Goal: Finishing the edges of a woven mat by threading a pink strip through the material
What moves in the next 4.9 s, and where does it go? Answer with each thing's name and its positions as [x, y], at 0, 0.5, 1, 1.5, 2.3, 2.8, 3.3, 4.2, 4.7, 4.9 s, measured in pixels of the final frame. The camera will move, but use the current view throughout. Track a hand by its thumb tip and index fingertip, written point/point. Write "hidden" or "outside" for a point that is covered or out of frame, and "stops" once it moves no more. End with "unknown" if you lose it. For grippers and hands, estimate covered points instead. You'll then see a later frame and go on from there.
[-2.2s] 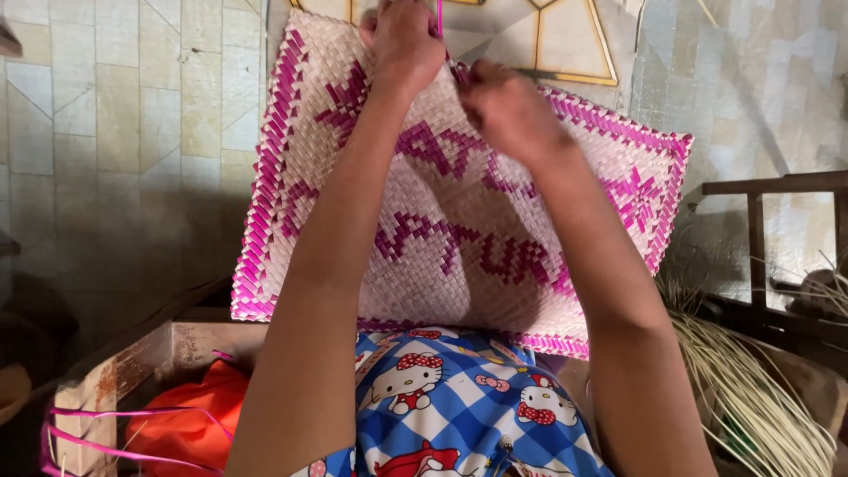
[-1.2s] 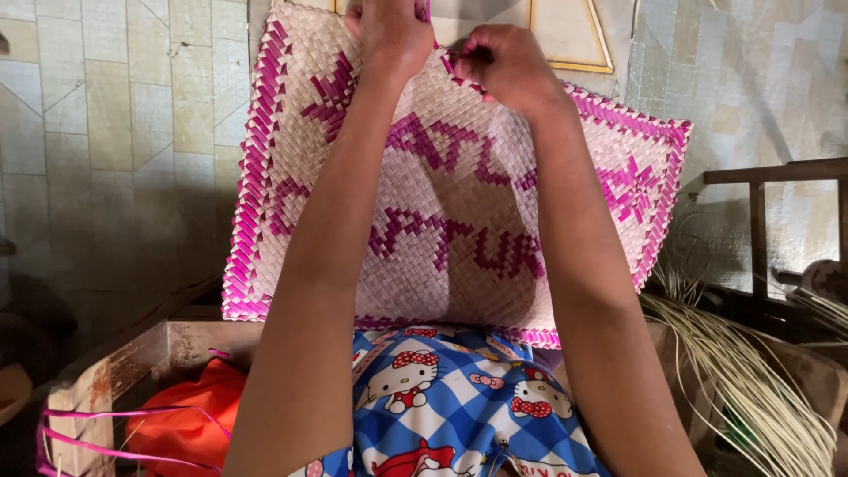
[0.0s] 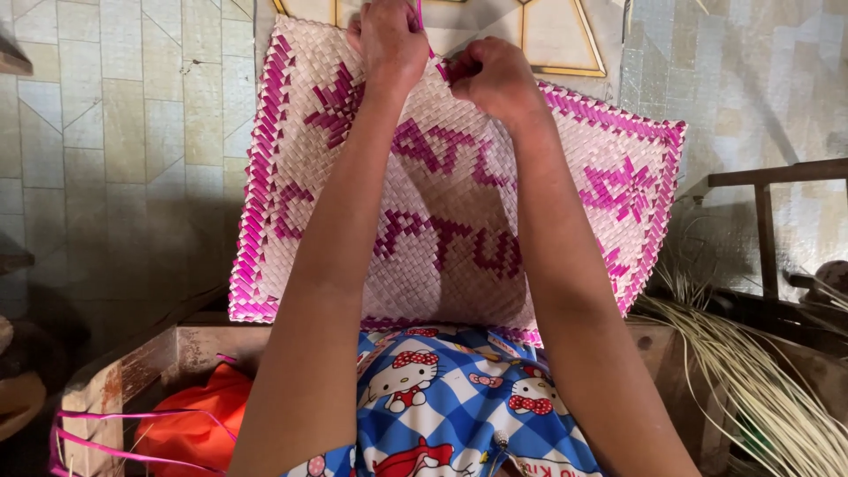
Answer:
pink weaving strip: [420, 21] [423, 20] [427, 18] [430, 7] [433, 52] [441, 67] [428, 46] [429, 60] [428, 75] [428, 81]
thin metal weaving needle: hidden hidden hidden hidden hidden hidden hidden [437, 84] [442, 109] [442, 127]
left hand: [398, 53]/[411, 40] [406, 39]/[411, 39] [426, 28]/[424, 23] [435, 54]/[431, 43] [408, 22]/[412, 36] [427, 32]/[435, 44] outside [424, 47]/[422, 58] [411, 96]/[427, 98] [416, 112]/[426, 112]
right hand: [456, 94]/[453, 81] [461, 81]/[460, 74] [454, 87]/[458, 78] [452, 84]/[460, 77] [451, 87]/[460, 78] [456, 87]/[463, 81] [451, 86]/[460, 81] [435, 103]/[423, 101] [460, 127]/[453, 125] [460, 146]/[455, 143]

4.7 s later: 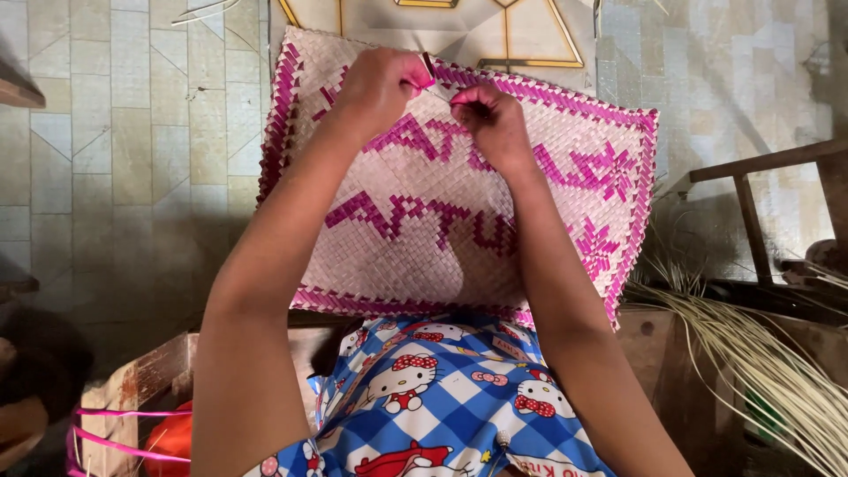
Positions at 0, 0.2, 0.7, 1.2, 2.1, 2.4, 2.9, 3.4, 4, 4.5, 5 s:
pink weaving strip: [428, 66] [428, 73] [421, 81] [419, 88] [423, 50] [423, 51] [416, 34] [409, 30] [416, 39] [416, 36] [406, 26]
thin metal weaving needle: [441, 97] [442, 113] [433, 126] [433, 119] [434, 75] [433, 62] hidden hidden outside hidden hidden
left hand: [413, 86]/[428, 87] [418, 102]/[427, 101] [414, 119]/[424, 114] [408, 121]/[414, 110] [424, 69]/[423, 72] [420, 69]/[419, 70] [402, 52]/[408, 47] [406, 29]/[404, 31] [365, 37]/[362, 52] [427, 44]/[423, 5] outside/[383, 2]
right hand: [458, 113]/[452, 111] [459, 130]/[455, 127] [446, 140]/[444, 140] [450, 135]/[444, 136] [447, 86]/[439, 91] [443, 85]/[433, 93] [473, 54]/[464, 53] [417, 39]/[407, 24] [431, 9]/[422, 18] [447, 59]/[444, 58] [472, 67]/[455, 67]

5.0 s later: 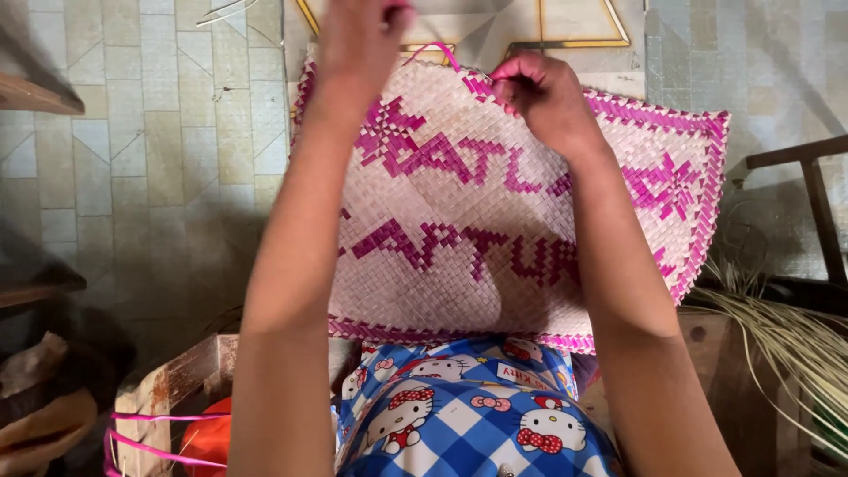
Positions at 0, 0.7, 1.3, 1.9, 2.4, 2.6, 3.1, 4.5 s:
pink weaving strip: [439, 48] [444, 52] [446, 47] [451, 40] [446, 43] [445, 43] [442, 43] [454, 28]
left hand: [409, 16]/[413, 23] [383, 60]/[398, 75] [427, 54]/[423, 55] [439, 55]/[440, 59] [435, 60]/[436, 62] [434, 61]/[434, 64] [431, 65]/[434, 66] [461, 61]/[455, 39]
right hand: [513, 90]/[494, 92] [498, 104]/[490, 104] [491, 95]/[485, 95] [483, 91]/[475, 91] [477, 93]/[467, 92] [474, 94]/[464, 92] [470, 97]/[465, 99] [485, 91]/[480, 88]

